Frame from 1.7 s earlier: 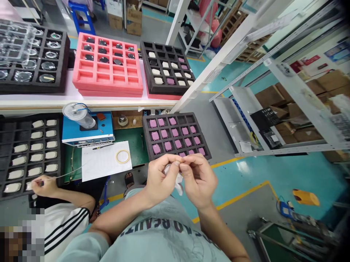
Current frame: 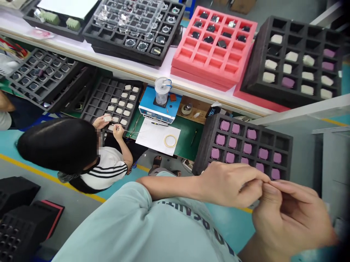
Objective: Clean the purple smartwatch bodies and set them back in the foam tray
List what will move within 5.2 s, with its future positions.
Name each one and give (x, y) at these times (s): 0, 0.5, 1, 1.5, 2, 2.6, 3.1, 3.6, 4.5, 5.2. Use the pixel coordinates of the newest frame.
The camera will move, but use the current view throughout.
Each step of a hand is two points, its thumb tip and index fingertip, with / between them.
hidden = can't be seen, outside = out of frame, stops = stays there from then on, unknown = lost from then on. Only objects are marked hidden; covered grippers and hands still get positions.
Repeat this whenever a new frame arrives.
white cleaning cloth: (243, 183) (241, 187) (238, 180) (235, 173) (243, 185) hidden hidden hidden hidden hidden
small dark smartwatch part: hidden hidden hidden (253, 156) (272, 167) hidden hidden hidden hidden hidden
left hand: (258, 183)/(269, 186) (255, 186)/(269, 191) (269, 187)/(285, 193) (254, 151)/(261, 157) (274, 161)/(256, 169) (163, 137)/(160, 136) (160, 133)/(158, 134) (165, 135)/(165, 137) (161, 142)/(159, 143) (136, 122)/(134, 122)
right hand: (258, 180)/(267, 187) (257, 185)/(264, 193) (273, 187)/(274, 192) (258, 164)/(258, 165) (265, 167)/(270, 165) (183, 174)/(181, 174) unknown

